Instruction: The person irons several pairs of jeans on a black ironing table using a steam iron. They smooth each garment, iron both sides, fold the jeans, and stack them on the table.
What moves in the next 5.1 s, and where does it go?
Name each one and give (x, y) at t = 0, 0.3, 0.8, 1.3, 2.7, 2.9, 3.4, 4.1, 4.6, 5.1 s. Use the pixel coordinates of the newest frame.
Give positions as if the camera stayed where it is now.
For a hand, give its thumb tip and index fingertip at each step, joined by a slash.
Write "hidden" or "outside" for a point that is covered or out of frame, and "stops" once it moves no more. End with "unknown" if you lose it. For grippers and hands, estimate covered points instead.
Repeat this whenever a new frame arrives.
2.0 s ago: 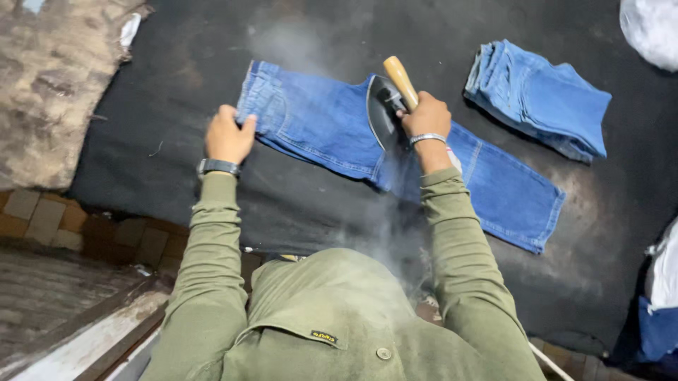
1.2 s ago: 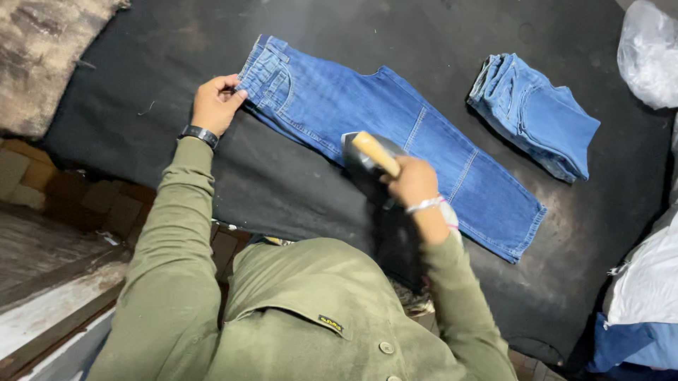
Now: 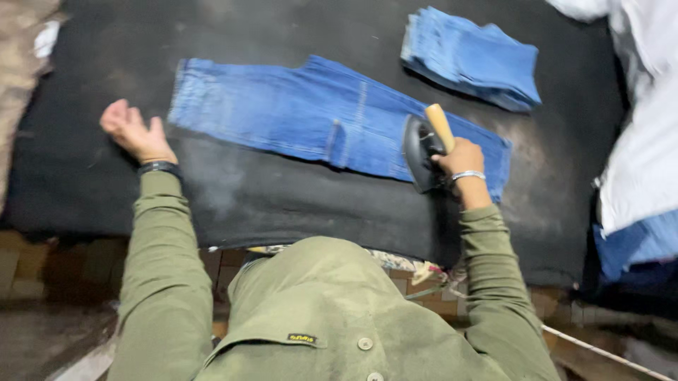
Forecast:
steam iron with wooden handle: (428, 148) (485, 154) (519, 148) (555, 172) stops
dark blue jeans: (341, 121) (341, 121) (330, 145) (374, 126) (282, 117) (283, 119) (283, 121) (278, 127) (293, 111) (300, 103)
left hand: (125, 117)/(123, 107) (181, 114)/(164, 101) (369, 179)/(362, 146) (387, 183)/(381, 140) (196, 136)/(174, 132) (189, 138)/(170, 133) (183, 140)/(159, 131) (181, 142)/(168, 139) (183, 118)/(159, 113) (200, 94)/(198, 92)
right hand: (431, 157)/(446, 146) (485, 176)/(506, 149) (459, 140)/(480, 138) (501, 178)/(500, 171) (333, 128)/(350, 102) (323, 116)/(347, 92) (356, 99)/(366, 91) (339, 110)/(359, 81) (336, 148)/(351, 126) (357, 146)/(364, 127)

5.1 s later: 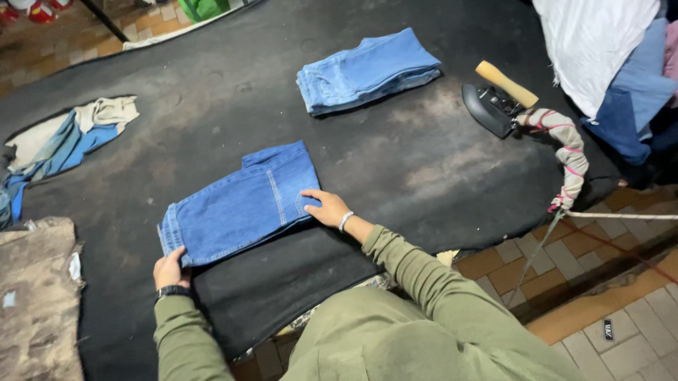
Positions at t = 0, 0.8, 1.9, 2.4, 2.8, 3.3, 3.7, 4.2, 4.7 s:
dark blue jeans: (242, 206) (356, 38) (388, 61) stops
light blue SKATE cargo jeans: (641, 85) (641, 85) (641, 85) (641, 85) (641, 85) (627, 54) outside (324, 162) (333, 228)
left hand: (183, 244)/(182, 244) (280, 87)/(258, 80) (304, 187)/(291, 185) (315, 184)/(303, 182) (314, 191)/(301, 189) (315, 195)/(302, 192) (313, 203)/(300, 198) (269, 227)/(288, 199) (285, 229)/(292, 217)
right hand: (307, 205)/(304, 189) (443, 40)/(440, 36) (641, 109)/outside (605, 140)/(669, 134) (657, 106)/outside (621, 83)/(638, 88) outside (438, 182)/(432, 177) (396, 231)/(396, 210)

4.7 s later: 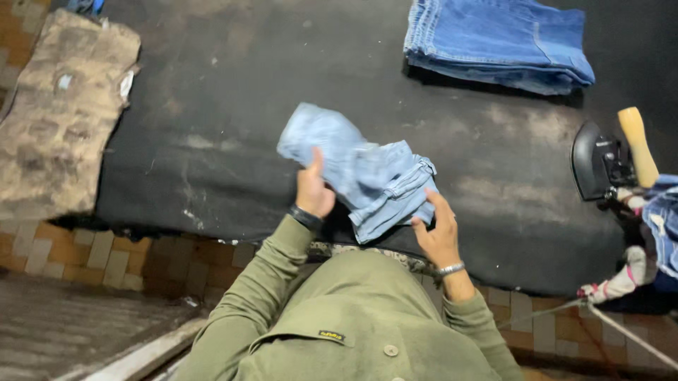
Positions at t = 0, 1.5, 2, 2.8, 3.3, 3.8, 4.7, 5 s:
light blue SKATE cargo jeans: (362, 175) (449, 185) (456, 187) (360, 44) (315, 49) (290, 75) (372, 115) (377, 114)
left hand: (318, 149)/(330, 141) (433, 137)/(408, 121) (504, 200)/(503, 146) outside (210, 4)/outside outside (342, 133)/(333, 118) (343, 133)/(332, 125)
right hand: (423, 212)/(436, 192) (531, 146)/(560, 145) (439, 220)/(538, 163) (387, 191)/(402, 159) (383, 183)/(399, 158) (453, 179)/(455, 169) (484, 147)/(500, 155) (500, 151)/(511, 152)

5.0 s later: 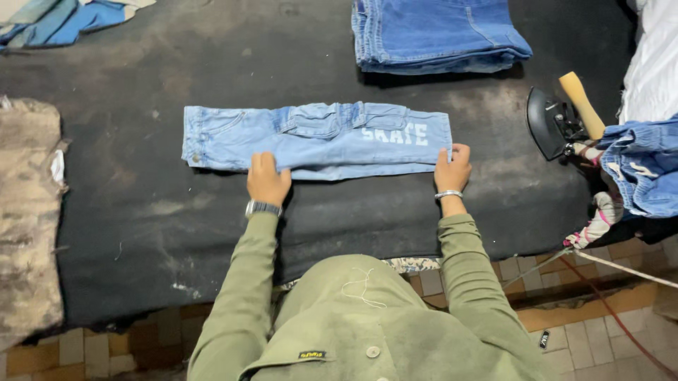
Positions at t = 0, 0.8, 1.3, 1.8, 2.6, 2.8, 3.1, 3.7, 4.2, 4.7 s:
steam iron with wooden handle: (557, 119) (557, 119) (557, 119) (559, 111) (471, 166) (457, 135) (466, 129) (395, 126) (390, 134) (342, 141)
light blue SKATE cargo jeans: (318, 140) (318, 147) (337, 152) (340, 150) (342, 156) (334, 149) (324, 150) (328, 151) (329, 158) (316, 164)
left hand: (287, 169)/(273, 163) (289, 192)/(277, 194) (320, 198)/(306, 199) (316, 200)/(303, 202) (324, 200)/(312, 200) (321, 199)/(309, 198) (316, 197)/(303, 197) (268, 176)/(257, 174) (218, 159)/(205, 170) (216, 178)/(207, 178)
right hand: (444, 150)/(454, 149) (443, 152)/(456, 149) (475, 147)/(473, 134) (542, 118)/(578, 96) (479, 150)/(500, 138) (462, 135)/(485, 125) (470, 134)/(492, 123) (398, 131)/(416, 114) (390, 131)/(410, 120) (343, 148)/(350, 132)

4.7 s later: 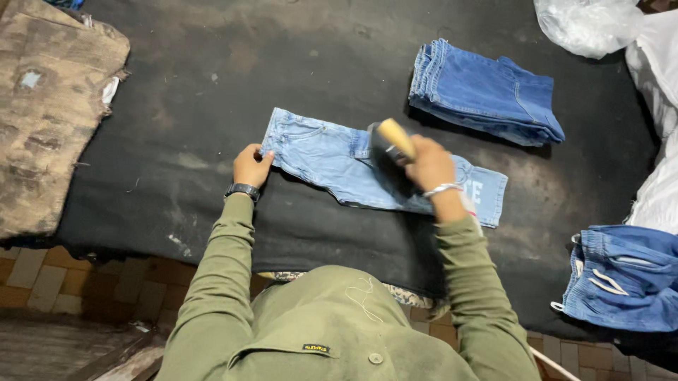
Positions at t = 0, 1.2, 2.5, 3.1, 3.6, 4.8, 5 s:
steam iron with wooden handle: (394, 157) (356, 177) (559, 194) stops
light blue SKATE cargo jeans: (366, 169) (379, 156) (398, 160) (379, 132) (379, 168) (361, 168) (359, 164)
left hand: (269, 152)/(260, 149) (269, 154)/(255, 143) (322, 135)/(323, 121) (267, 136)/(269, 139) (256, 165)/(254, 152) (250, 145)/(233, 139) (246, 142)/(229, 136)
right hand: (403, 163)/(414, 149) (365, 182)/(364, 166) (534, 180)/(542, 166) (510, 186)/(514, 184) (508, 218)/(513, 219) (429, 202)/(448, 170) (470, 194)/(493, 165)

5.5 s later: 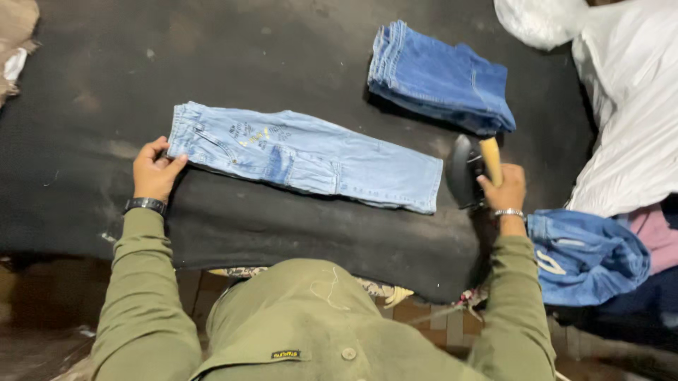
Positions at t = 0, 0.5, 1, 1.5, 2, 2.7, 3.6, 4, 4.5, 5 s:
steam iron with wooden handle: (471, 171) (348, 131) (290, 127) (222, 143) (281, 157) (357, 169) (485, 197) stops
light blue SKATE cargo jeans: (303, 157) (293, 153) (294, 167) (324, 154) (263, 148) (309, 153) (326, 145) (324, 147) (273, 140) (270, 144)
left hand: (183, 156)/(170, 144) (179, 155)/(169, 145) (180, 159)/(175, 155) (179, 160)/(168, 151) (165, 149)/(152, 141) (176, 143)/(164, 133) (355, 195)/(359, 165) (375, 195)/(372, 151) (253, 160)/(235, 145) (255, 160)/(235, 143)
right hand: (476, 177)/(495, 169) (352, 138)/(365, 123) (300, 124)/(307, 114) (233, 146)/(237, 128) (289, 158)/(293, 135) (359, 172)/(373, 159) (424, 197)/(442, 199) (432, 158)/(450, 144) (311, 174)/(324, 148) (320, 148)/(332, 131)

